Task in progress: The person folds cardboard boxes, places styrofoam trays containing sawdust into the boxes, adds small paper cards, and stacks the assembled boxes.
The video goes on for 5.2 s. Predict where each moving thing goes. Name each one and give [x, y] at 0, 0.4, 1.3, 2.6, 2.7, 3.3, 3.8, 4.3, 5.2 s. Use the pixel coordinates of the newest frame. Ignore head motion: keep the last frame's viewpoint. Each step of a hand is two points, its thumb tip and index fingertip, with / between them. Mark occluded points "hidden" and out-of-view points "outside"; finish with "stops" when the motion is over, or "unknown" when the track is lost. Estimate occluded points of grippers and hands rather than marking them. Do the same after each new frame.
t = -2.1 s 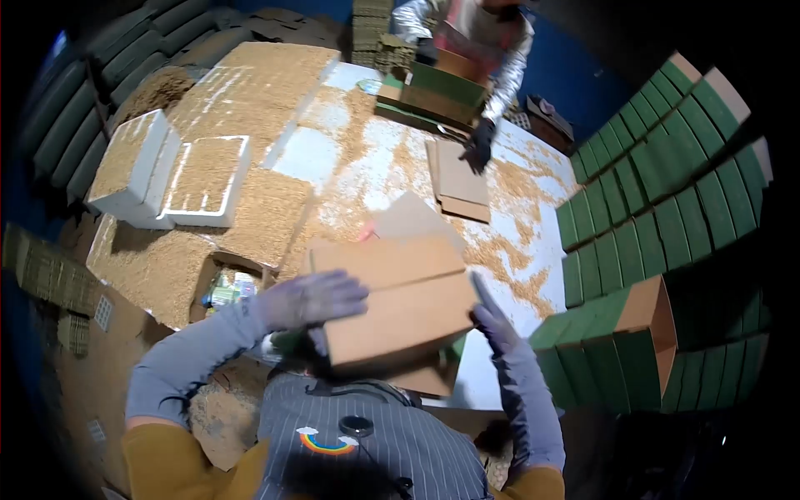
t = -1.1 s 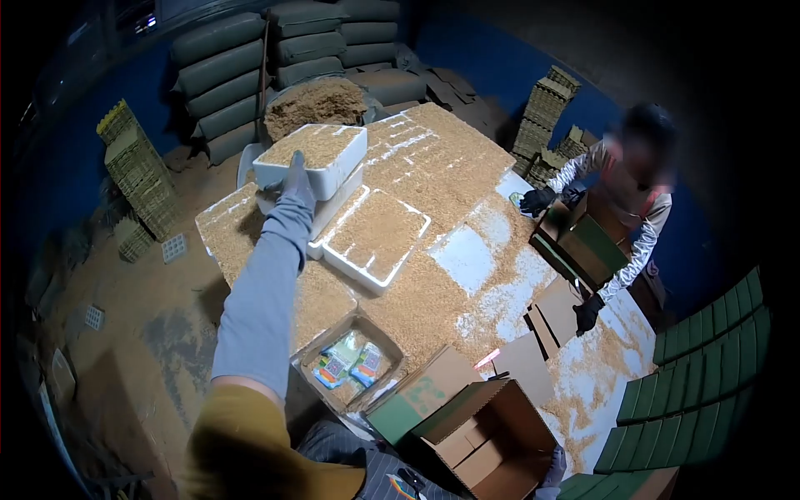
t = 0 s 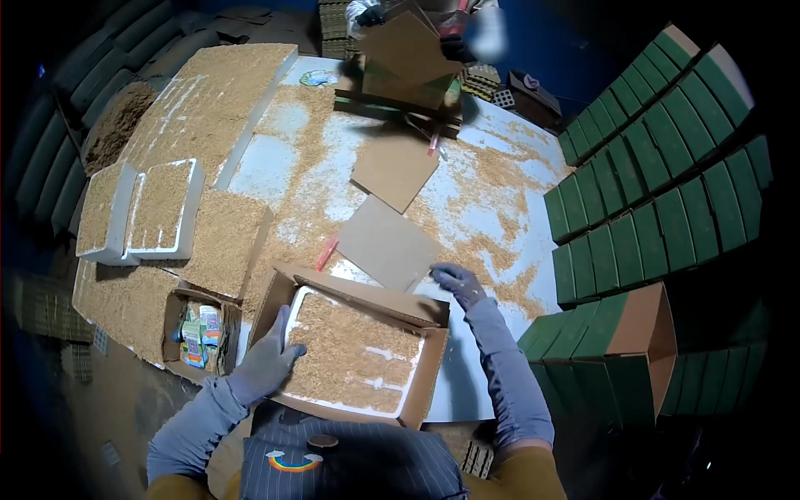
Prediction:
green and brown cardboard box: [359, 350] [359, 350] [359, 350] [515, 455] [562, 489] [653, 343] [666, 337] stops
green and brown cardboard box: [253, 321] [253, 321] [253, 321] [253, 321] [253, 321] [253, 321] [380, 352] [375, 352] [367, 371]
styrofoam tray of sawdust: [351, 352] [328, 349] [328, 349] hidden hidden hidden hidden hidden hidden
brown cardboard sheet: [388, 242] [394, 238] [355, 320] [506, 466] [565, 496] [657, 323] hidden hidden hidden
left hand: [302, 349]/[285, 307] [194, 338]/[188, 331] [272, 363]/[277, 346] [483, 354]/[478, 318] [553, 337]/[549, 305] [617, 307]/[606, 316] [400, 400]/[401, 362] [298, 345]/[292, 327] [286, 356]/[287, 336]
right hand: [435, 274]/[430, 269] [433, 234]/[432, 231] [418, 390]/[412, 376] [495, 490]/[504, 471] outside/[550, 494] [651, 398]/[646, 397] [459, 370]/[463, 361] [491, 372]/[509, 352] [437, 376]/[448, 365]

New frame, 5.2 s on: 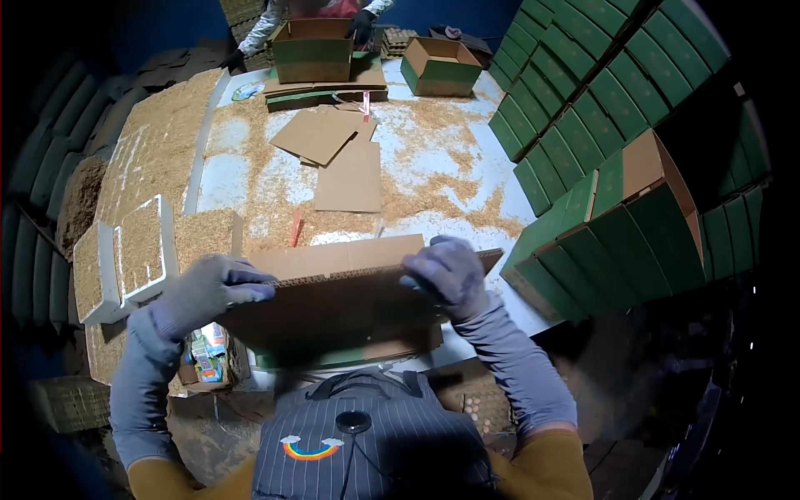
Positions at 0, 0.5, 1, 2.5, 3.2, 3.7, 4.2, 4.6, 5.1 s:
styrofoam tray of sawdust: [144, 247] [144, 247] [144, 247] [140, 230] [365, 265] [348, 310] [331, 311] [331, 311] hidden
brown cardboard sheet: [348, 179] [348, 179] [348, 179] [348, 179] [348, 179] [348, 179] [383, 174] [476, 192] [347, 296]
small printed paper card: hidden hidden hidden hidden hidden hidden [191, 332] [174, 321] hidden
left hand: [265, 303]/[266, 290] [276, 318]/[279, 257] [312, 254]/[305, 215] [133, 248]/[131, 277] [288, 271]/[278, 244] [305, 315]/[279, 288] [207, 333]/[190, 334] [199, 319]/[190, 309] [320, 323]/[322, 310]
right hand: [409, 282]/[412, 263] [410, 324]/[422, 321] [436, 351]/[410, 310] [424, 283]/[427, 265] [423, 240]/[414, 244] [380, 198]/[391, 188] [412, 176]/[413, 176] [515, 231]/[519, 220] [359, 353]/[357, 349]

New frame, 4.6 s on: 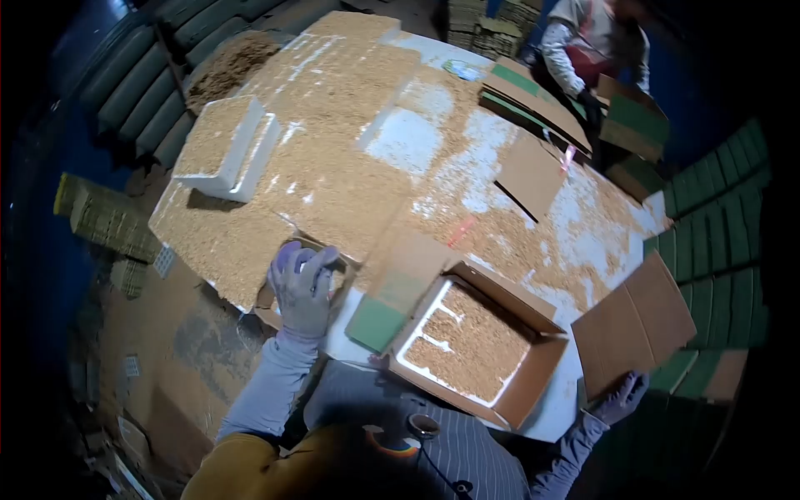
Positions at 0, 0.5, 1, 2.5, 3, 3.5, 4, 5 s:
green and brown cardboard box: [394, 290] [394, 290] [394, 290] [512, 347] [518, 361] [518, 302] [521, 283] [511, 372]
brown cardboard sheet: [632, 325] [487, 340] [471, 346] hidden hidden hidden hidden hidden
left hand: [339, 278]/[335, 263] [451, 350]/[460, 340] [440, 331]/[425, 294] [525, 365]/[535, 336] [464, 333]/[481, 302] [443, 355]/[465, 293] [448, 334]/[468, 303] [455, 325]/[480, 263]
right hand: [633, 373]/[638, 363] [461, 392]/[459, 386] [511, 360]/[510, 350] [581, 453]/[578, 450] [586, 376]/[584, 366] [547, 350]/[568, 332] [593, 327]/[599, 314] [541, 411]/[550, 404]

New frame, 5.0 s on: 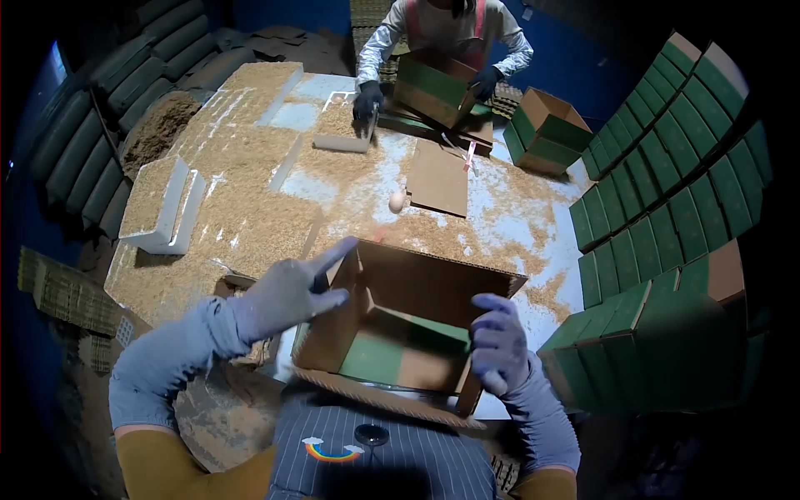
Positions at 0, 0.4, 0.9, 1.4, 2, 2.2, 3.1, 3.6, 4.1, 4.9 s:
green and brown cardboard box: [400, 331] [409, 327] [415, 312] [427, 337] [430, 343] [427, 347] [410, 345] stops
styrofoam tray of sawdust: [275, 231] [275, 231] [275, 231] [275, 231] [279, 228] [274, 224] [461, 267] [397, 331] stops
brown cardboard sheet: [439, 177] [439, 177] [439, 177] [439, 177] [439, 177] [439, 177] [439, 177] [439, 177] [446, 183] [546, 269]
left hand: [347, 304]/[356, 248] [395, 279]/[420, 255] [358, 340]/[381, 310] [275, 251]/[250, 263] [271, 258]/[272, 269] [255, 243]/[245, 257] [385, 266]/[374, 242] [360, 325]/[340, 286] [370, 305]/[369, 284] [236, 318]/[231, 313]
right hand: [459, 369]/[469, 363] [463, 372]/[447, 350] [496, 316]/[493, 290] [494, 302]/[488, 297] [494, 301]/[487, 297] [497, 303]/[487, 300] [498, 272]/[490, 272] [473, 247]/[467, 249] [452, 213]/[471, 210] [555, 321]/[564, 310]

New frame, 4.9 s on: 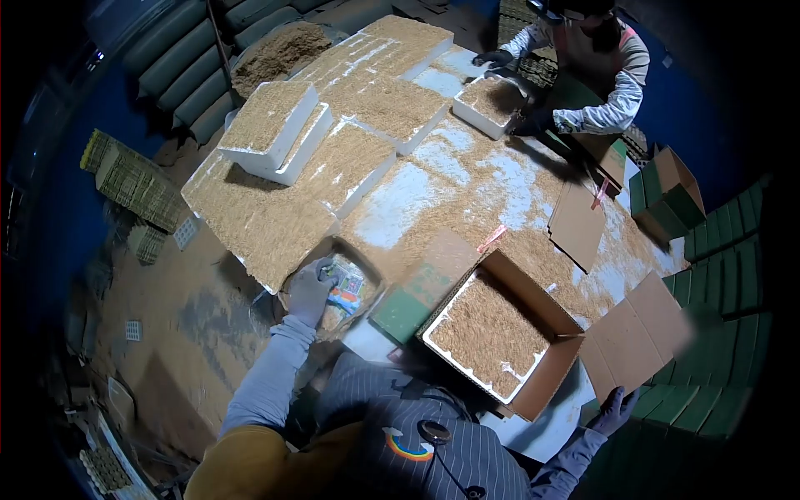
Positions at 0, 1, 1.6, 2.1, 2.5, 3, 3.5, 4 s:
green and brown cardboard box: [500, 335] [500, 335] [516, 364] hidden hidden hidden hidden hidden
green and brown cardboard box: [422, 287] [422, 287] [422, 287] [422, 287] [422, 287] [494, 340] [531, 366] [491, 388]
brown cardboard sheet: [635, 337] [511, 346] [506, 377] hidden hidden hidden hidden hidden
left hand: [334, 276]/[329, 267] [463, 288]/[472, 269] [489, 341]/[487, 330] unknown
right hand: [621, 389]/[630, 381] [575, 383]/[579, 369] [523, 405]/[541, 392] unknown

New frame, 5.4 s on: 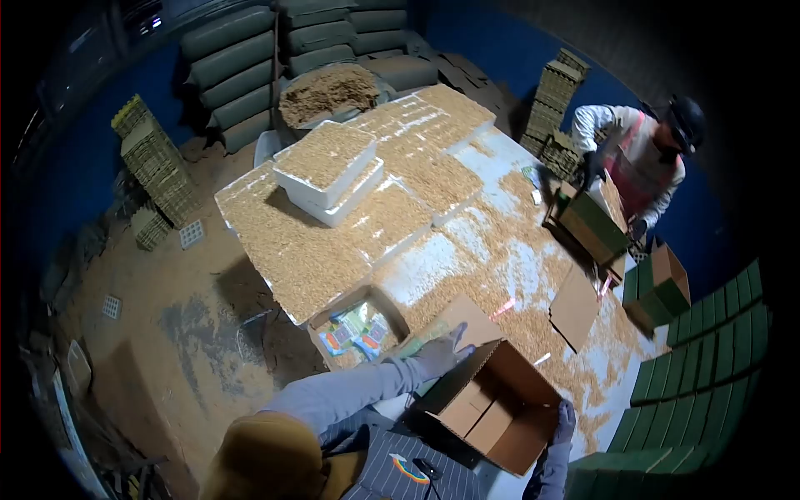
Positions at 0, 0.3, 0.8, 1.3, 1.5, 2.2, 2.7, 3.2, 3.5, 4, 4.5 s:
styrofoam tray of sawdust: [325, 159] [325, 158] [356, 157] [567, 380] [525, 395] [506, 376] [506, 376] [506, 376] [506, 376] hidden hidden
brown cardboard sheet: hidden hidden hidden [610, 316] [610, 316] [574, 298] [595, 366] [637, 384] [531, 394] [516, 396] [482, 393]
small printed paper card: hidden hidden hidden hidden hidden hidden [359, 318] [456, 331] [444, 298] stops
left hand: [461, 340]/[452, 316] [302, 173]/[284, 177] [338, 165]/[343, 174] [541, 348]/[532, 321] [516, 369]/[506, 334] [469, 362]/[473, 350] [368, 324]/[357, 305] [453, 342]/[467, 329] [473, 388]/[472, 372] [501, 355]/[502, 331] [471, 369]/[461, 343]
right hand: [564, 404]/[559, 400] [561, 412]/[559, 407] [558, 417]/[555, 410] [574, 401]/[568, 398] [562, 404]/[556, 400] [570, 320]/[594, 325] [604, 398]/[605, 395] [617, 435]/[628, 427] [514, 441]/[512, 428] [561, 441]/[564, 433] [514, 422]/[509, 417]

